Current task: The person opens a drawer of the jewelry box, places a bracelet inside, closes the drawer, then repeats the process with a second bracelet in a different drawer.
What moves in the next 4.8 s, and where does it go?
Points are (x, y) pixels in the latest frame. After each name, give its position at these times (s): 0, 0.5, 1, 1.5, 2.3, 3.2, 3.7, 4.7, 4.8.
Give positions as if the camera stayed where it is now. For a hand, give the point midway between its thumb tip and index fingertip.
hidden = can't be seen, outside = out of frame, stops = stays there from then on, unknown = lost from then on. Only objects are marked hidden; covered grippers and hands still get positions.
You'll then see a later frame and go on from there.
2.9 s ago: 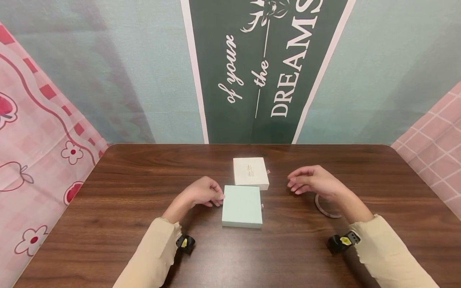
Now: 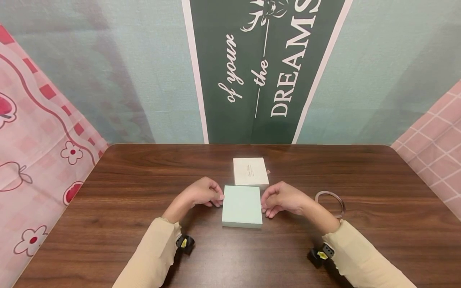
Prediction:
black-lined drawer of mint green jewelry box: hidden hidden (264, 206) (266, 207) (272, 206) (278, 207) stops
right hand: (267, 209) (268, 209) (273, 209) (280, 210) (293, 210) (304, 211) (304, 210) (320, 192) (325, 189)

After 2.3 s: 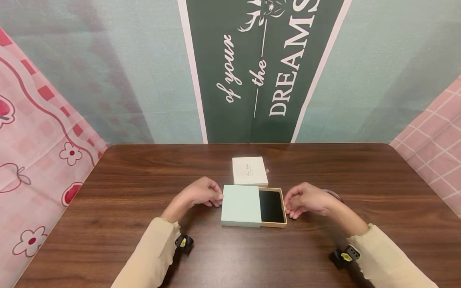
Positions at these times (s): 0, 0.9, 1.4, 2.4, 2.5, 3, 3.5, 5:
right hand: (292, 210) (302, 211) (302, 210) (318, 192) (324, 189) (338, 186) (344, 188) (344, 199)

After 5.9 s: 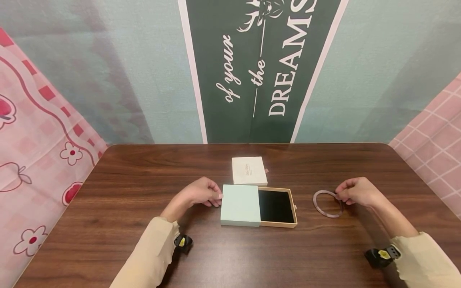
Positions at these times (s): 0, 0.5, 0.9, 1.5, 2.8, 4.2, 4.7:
translucent pale pink bangle bracelet: (328, 204) (327, 205) (327, 201) (322, 194) (291, 194) (274, 205) (275, 206)
right hand: (343, 198) (344, 198) (344, 195) (341, 187) (308, 186) (290, 197) (291, 199)

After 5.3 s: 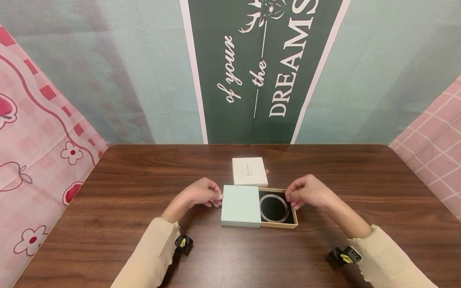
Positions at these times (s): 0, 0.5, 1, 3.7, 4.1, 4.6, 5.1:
right hand: (293, 200) (297, 197) (304, 198) (300, 207) (298, 206) (294, 206) (287, 205)

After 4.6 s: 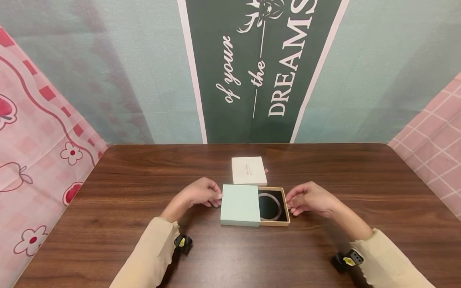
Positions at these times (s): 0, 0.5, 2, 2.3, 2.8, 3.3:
black-lined drawer of mint green jewelry box: (272, 206) (269, 206) (264, 205) (263, 205) hidden hidden
right hand: (293, 206) (286, 205) (275, 205) (272, 206) (265, 207) (264, 207)

